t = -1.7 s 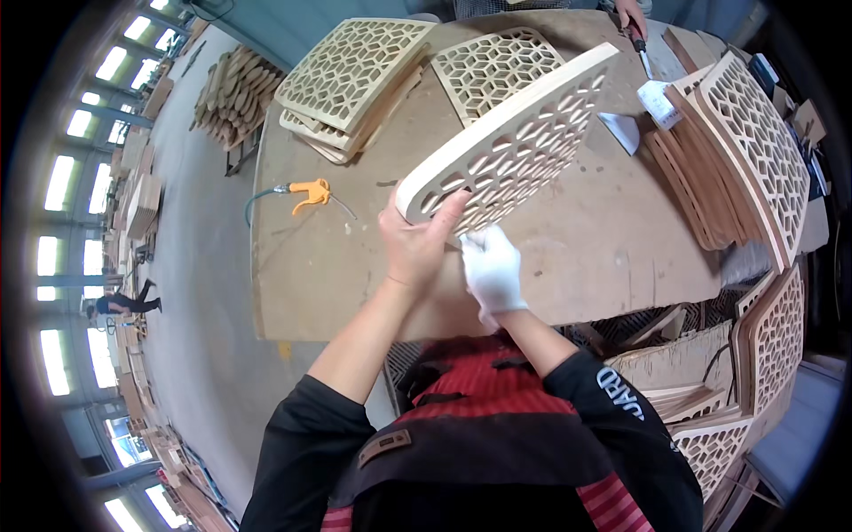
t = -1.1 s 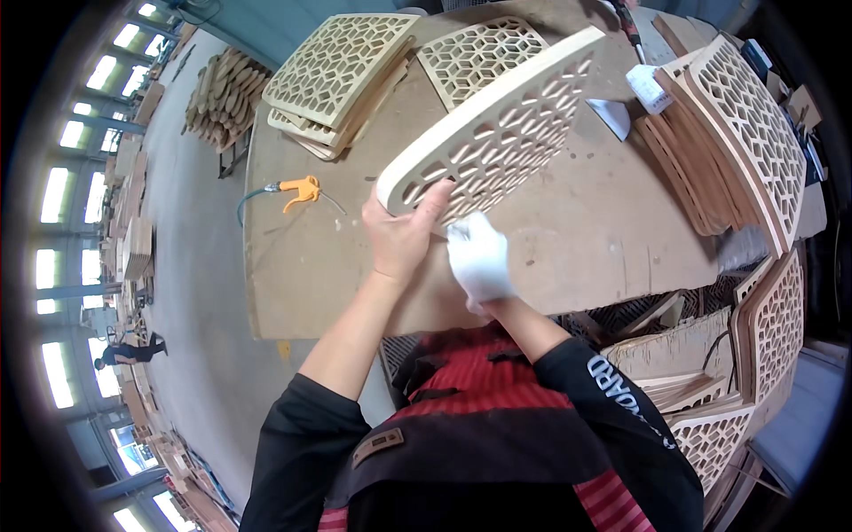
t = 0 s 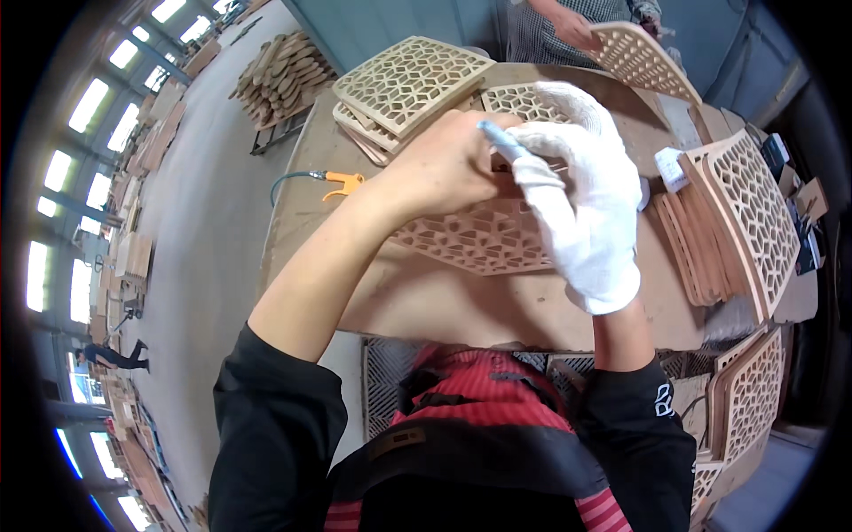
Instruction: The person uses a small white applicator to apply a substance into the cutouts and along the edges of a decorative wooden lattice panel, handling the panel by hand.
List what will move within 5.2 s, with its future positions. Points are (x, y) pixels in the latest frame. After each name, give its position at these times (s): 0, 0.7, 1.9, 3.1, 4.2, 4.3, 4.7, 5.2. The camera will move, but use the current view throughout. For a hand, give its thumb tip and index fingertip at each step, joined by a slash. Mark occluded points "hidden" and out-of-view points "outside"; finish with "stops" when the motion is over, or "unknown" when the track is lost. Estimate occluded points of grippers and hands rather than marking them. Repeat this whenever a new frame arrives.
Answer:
wooden lattice panel: (479, 219) (554, 219) (463, 233) (447, 234) (432, 244) (438, 236) (421, 222) (429, 223)
small white applicator: (503, 141) (643, 147) (524, 193) (441, 201) hidden hidden (409, 209) (413, 210)
left hand: (532, 188)/(532, 147) (491, 206)/(486, 196) (522, 198)/(519, 192) (445, 202)/(434, 207) (426, 234)/(418, 219) (433, 222)/(423, 211) (409, 221)/(409, 221) (419, 212)/(415, 215)
right hand: (530, 158)/(532, 134) (654, 156)/(655, 154) (518, 215)/(526, 188) (500, 216)/(515, 204) (474, 230)/(487, 210) (483, 220)/(493, 200) (464, 210)/(478, 205) (465, 218)/(482, 212)

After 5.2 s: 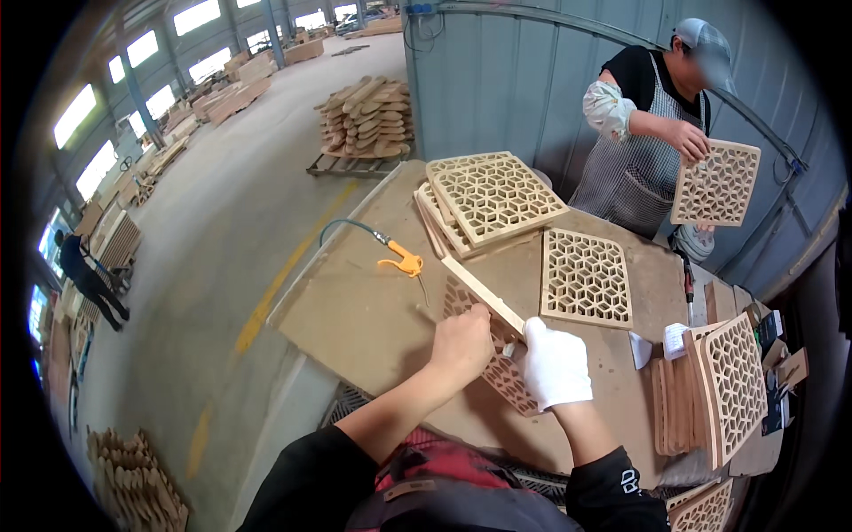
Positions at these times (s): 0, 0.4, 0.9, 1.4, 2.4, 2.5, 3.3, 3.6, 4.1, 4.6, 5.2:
left hand: (484, 323)/(478, 324) (476, 338)/(475, 333) (479, 326)/(476, 328) (476, 331)/(474, 327) (473, 332)/(479, 344) (475, 330)/(481, 343) (476, 326)/(478, 337) (474, 329)/(475, 338) (480, 326)/(479, 335) (482, 319)/(477, 331) (471, 330)/(465, 336)

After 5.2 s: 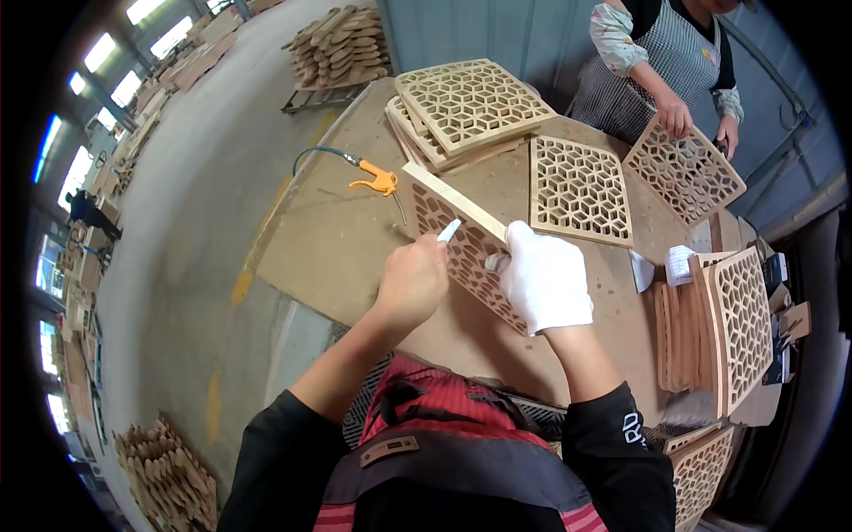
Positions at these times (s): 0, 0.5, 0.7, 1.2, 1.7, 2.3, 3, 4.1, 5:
wooden lattice panel: (469, 250) (468, 253) (477, 239) (488, 241) (483, 245) (483, 247) (480, 247) (517, 246) (542, 235)
small white applicator: (447, 233) (472, 213) (452, 228) (476, 208) (452, 229) (455, 226) (473, 220) (449, 235) (499, 170)
left hand: (443, 245)/(438, 253) (453, 237)/(447, 239) (443, 246)/(440, 244) (456, 231)/(448, 233) (441, 248)/(439, 247) (447, 247)/(443, 243) (457, 242)/(457, 235) (434, 254)/(429, 255) (483, 179)/(490, 174)
right hand: (508, 256)/(523, 253) (506, 259)/(520, 259) (506, 255)/(519, 253) (502, 254)/(521, 250) (509, 255)/(522, 252) (510, 257)/(523, 252) (513, 256)/(531, 252) (550, 237)/(567, 236) (574, 272)/(577, 271)

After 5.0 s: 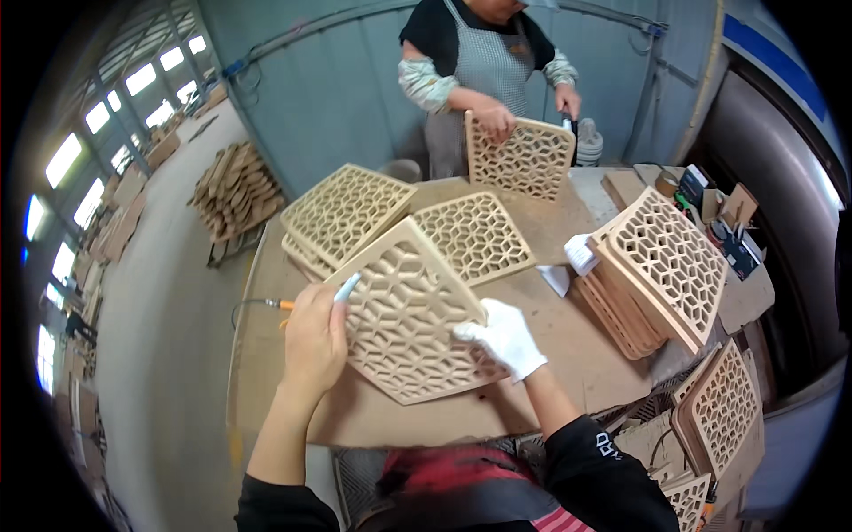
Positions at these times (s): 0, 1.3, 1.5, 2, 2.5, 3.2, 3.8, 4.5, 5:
wooden lattice panel: (410, 317) (360, 348) (374, 329) (378, 324) (362, 339) (367, 340) (381, 356) (447, 327) (451, 333)
small white applicator: (346, 289) (405, 331) (410, 344) (440, 341) (427, 359) (423, 378) (400, 368) (397, 339) (388, 331)
left hand: (336, 303)/(342, 294) (391, 342)/(385, 338) (401, 362)/(395, 358) (441, 345)/(453, 358) (429, 365)/(445, 377) (416, 392)/(432, 405) (399, 380)/(412, 394) (396, 351)/(411, 363) (385, 340)/(398, 350)
right hand: (459, 328)/(466, 323) (415, 350)/(414, 313) (422, 340)/(423, 310) (433, 350)/(436, 319) (421, 362)/(418, 339) (418, 362)/(414, 337) (436, 335)/(433, 307) (428, 285)/(424, 268) (462, 321)/(458, 297)

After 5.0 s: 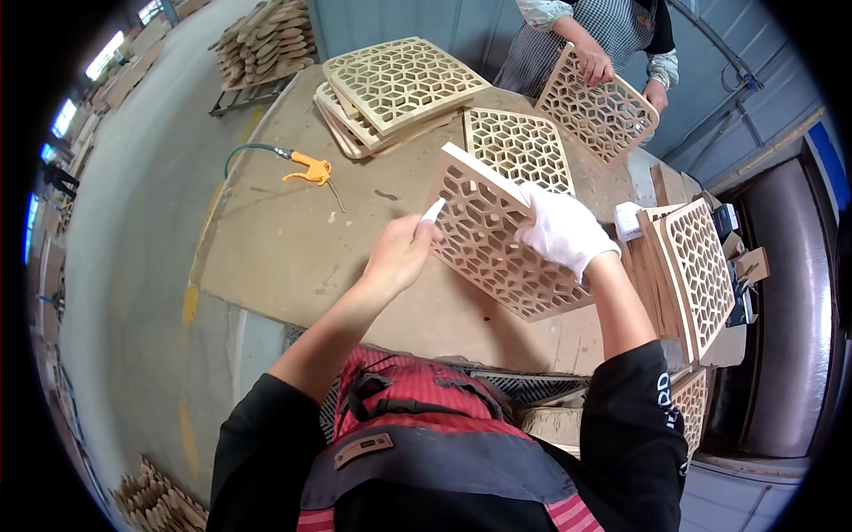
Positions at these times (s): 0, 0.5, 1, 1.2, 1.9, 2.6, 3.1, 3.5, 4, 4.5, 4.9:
wooden lattice panel: (506, 239) (503, 243) (500, 241) (496, 241) (496, 237) (496, 239) (496, 250) (496, 255) (502, 253) stops
small white applicator: (433, 213) (449, 204) (438, 197) (440, 206) (438, 202) (437, 198) (467, 224) (462, 232) (461, 220) stops
left hand: (428, 222)/(435, 238) (447, 200)/(448, 223) (438, 205)/(433, 216) (440, 215)/(443, 227) (442, 208)/(436, 216) (437, 214)/(425, 224) (460, 231)/(451, 250) (464, 227)/(457, 245) (464, 229)/(446, 239) (467, 236)/(456, 244) (474, 239)/(462, 249)
right hand: (524, 232)/(527, 206) (529, 234)/(527, 216) (531, 235)/(529, 219) (530, 235)/(525, 217) (531, 232)/(526, 219) (531, 232)/(529, 220) (527, 243)/(527, 230) (525, 247)/(526, 238) (524, 239)/(525, 235) (521, 244)/(523, 238) (527, 249)/(526, 241)

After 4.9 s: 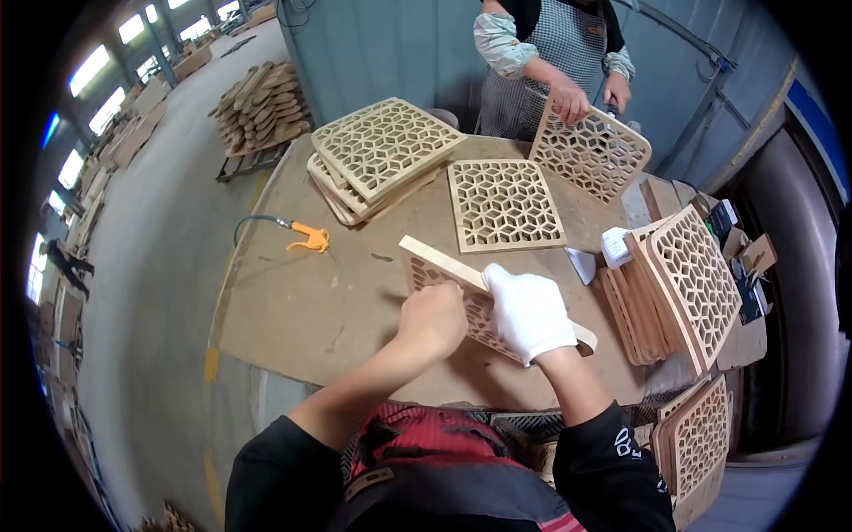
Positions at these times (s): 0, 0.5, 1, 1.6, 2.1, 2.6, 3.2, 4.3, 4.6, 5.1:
wooden lattice panel: (481, 305) (473, 303) (485, 297) (484, 298) (484, 301) (489, 302) (499, 297) stops
small white applicator: (439, 282) (438, 285) (444, 274) (455, 280) (447, 279) (435, 306) (464, 274) hidden hidden hidden
left hand: (454, 294)/(445, 303) (441, 296)/(445, 303) (442, 284)/(439, 291) (449, 282)/(443, 293) (448, 282)/(450, 292) (433, 316)/(434, 330) (463, 286)/(457, 300) (465, 283)/(466, 296) (463, 290)/(458, 293) (470, 289)/(463, 292)
right hand: (502, 296)/(500, 289) (496, 292)/(495, 284) (504, 285)/(504, 279) (503, 287)/(504, 282) (509, 293)/(508, 287) (514, 288)/(514, 279) (519, 287)/(521, 276) (518, 293)/(517, 282) stops

